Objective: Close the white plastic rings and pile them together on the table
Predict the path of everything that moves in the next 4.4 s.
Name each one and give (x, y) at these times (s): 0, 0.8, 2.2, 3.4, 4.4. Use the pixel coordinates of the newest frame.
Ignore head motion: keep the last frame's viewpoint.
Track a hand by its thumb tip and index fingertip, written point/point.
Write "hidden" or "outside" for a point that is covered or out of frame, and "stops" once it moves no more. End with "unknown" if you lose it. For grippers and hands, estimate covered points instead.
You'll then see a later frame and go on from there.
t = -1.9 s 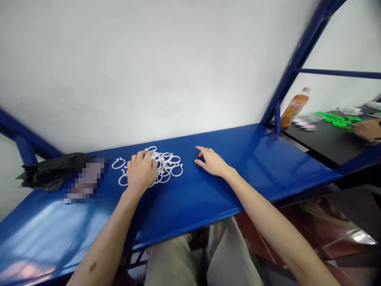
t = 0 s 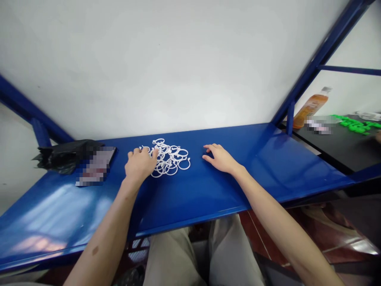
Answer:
white plastic ring: (184, 164) (184, 164) (189, 161) (220, 150) (220, 150)
left hand: (156, 149)/(147, 151) (187, 168)/(186, 168) (187, 157)/(186, 157) (190, 167)/(190, 165) (186, 160)/(186, 162)
right hand: (203, 156)/(202, 147) (201, 157)/(200, 151) (191, 159)/(188, 160) (193, 160)/(195, 162) (191, 163)/(189, 165)

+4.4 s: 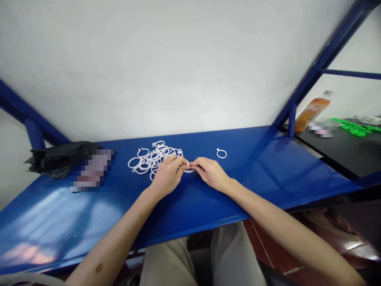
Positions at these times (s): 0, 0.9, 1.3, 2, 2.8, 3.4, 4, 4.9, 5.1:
white plastic ring: (189, 168) (208, 155) (216, 150) stops
white plastic ring: hidden (188, 159) (191, 160) (191, 164) (222, 150) stops
white plastic ring: hidden hidden hidden hidden (183, 155) (193, 159) (190, 168) (220, 145) (220, 145)
left hand: (187, 164)/(187, 166) (189, 164)/(189, 166) (185, 159)/(183, 157) (188, 162)/(189, 162) (181, 160)/(184, 159) (189, 162)/(186, 156) (184, 164)/(186, 166) (182, 163)/(184, 159) (181, 163)/(179, 157)
right hand: (192, 167)/(191, 169) (199, 154)/(199, 155) (195, 159)/(195, 157) (193, 163)/(190, 164) (223, 145)/(222, 147) (197, 158)/(196, 155) (192, 169)/(189, 171) (225, 141)/(222, 141) (219, 142)/(215, 141)

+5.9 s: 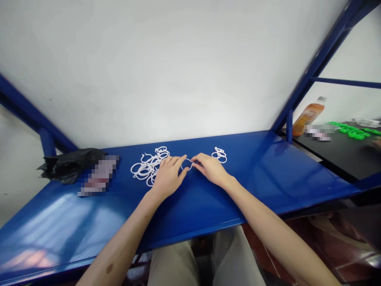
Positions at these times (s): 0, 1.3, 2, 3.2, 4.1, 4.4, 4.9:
white plastic ring: (187, 165) (186, 162) (206, 154) (227, 153) stops
white plastic ring: hidden hidden hidden (186, 165) (190, 169) (189, 166) (197, 170)
left hand: (187, 168)/(187, 157) (185, 160)/(184, 162) (180, 163)/(181, 161) (182, 162)/(185, 162) (196, 177)/(193, 170) (192, 171)/(193, 166) (184, 171)/(190, 164)
right hand: (193, 165)/(191, 161) (191, 162)/(189, 161) (208, 151)/(204, 150) (193, 167)/(189, 158) (192, 164)/(191, 162) (195, 164)/(191, 165) (198, 161)/(195, 165)

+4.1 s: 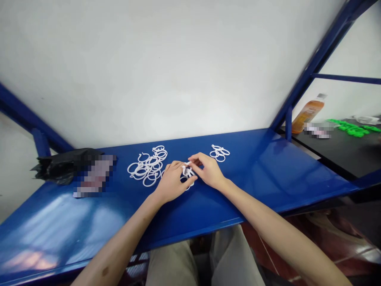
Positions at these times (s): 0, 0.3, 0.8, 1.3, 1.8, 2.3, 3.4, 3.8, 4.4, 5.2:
white plastic ring: (188, 168) (187, 166) (195, 169) (189, 165) (189, 167) (192, 164) (227, 150) (228, 154) (228, 155) (230, 157)
white plastic ring: hidden hidden hidden hidden hidden (182, 168) (183, 169) (183, 168) (184, 170) (191, 163)
left hand: (194, 177)/(191, 169) (190, 171)/(191, 165) (182, 171)/(188, 163) (188, 171)/(190, 163) (193, 176)/(193, 169) (186, 168)/(184, 159) (188, 173)/(187, 166) (188, 174)/(185, 163) (187, 172)/(186, 161) (187, 168)/(184, 154)
right hand: (190, 163)/(188, 161) (193, 164)/(189, 165) (196, 161)/(193, 164) (195, 161)/(191, 163) (193, 163)/(190, 164) (196, 160)/(196, 160) (229, 146)/(226, 144) (230, 152)/(229, 151) (232, 149)/(230, 147) (194, 162)/(190, 157)

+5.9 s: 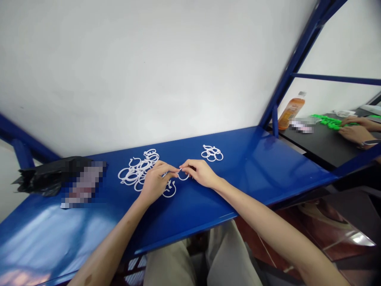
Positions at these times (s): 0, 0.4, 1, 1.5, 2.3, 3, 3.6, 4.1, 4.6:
white plastic ring: (183, 174) (179, 173) (176, 175) (205, 147) (202, 148) (198, 149) stops
white plastic ring: (170, 191) (170, 191) (170, 191) (169, 191) (170, 182) (183, 171) (181, 166) (178, 170) (179, 171)
left hand: (174, 172)/(178, 173) (176, 166)/(175, 168) (174, 167)/(176, 168) (166, 181)/(174, 183) (168, 165)/(167, 167) (172, 170)/(174, 171) (176, 168)/(179, 165) (172, 166)/(175, 167) (176, 167)/(178, 166)
right hand: (183, 168)/(181, 170) (180, 168)/(182, 171) (179, 171)/(181, 176) (210, 145)/(209, 144) (195, 151)/(194, 154) (182, 167)/(187, 168) (183, 162)/(181, 158) (181, 167)/(185, 168) (181, 166)/(185, 171)

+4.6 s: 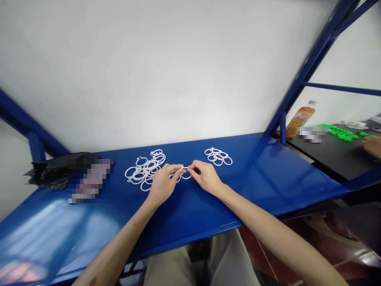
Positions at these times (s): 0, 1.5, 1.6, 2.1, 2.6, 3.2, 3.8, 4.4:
white plastic ring: (186, 173) (215, 152) (215, 152) (215, 152) hidden hidden hidden hidden
white plastic ring: (176, 177) (182, 172) (183, 171) (183, 174) (187, 164) (218, 149) (211, 148) (211, 148)
white plastic ring: hidden hidden hidden hidden hidden (175, 180) (182, 171) (186, 178)
left hand: (183, 168)/(184, 168) (179, 167)/(178, 169) (181, 168)/(179, 167) (181, 170)/(183, 172) (179, 167)/(178, 158) (173, 174)/(172, 177) (180, 168)/(180, 167) (183, 173)/(185, 175)
right hand: (188, 168)/(192, 174) (186, 169)/(186, 168) (186, 169)/(185, 168) (186, 174)/(186, 177) (194, 161)/(192, 161) (216, 146)/(215, 147) (183, 173)/(183, 170) (187, 176)/(187, 179)

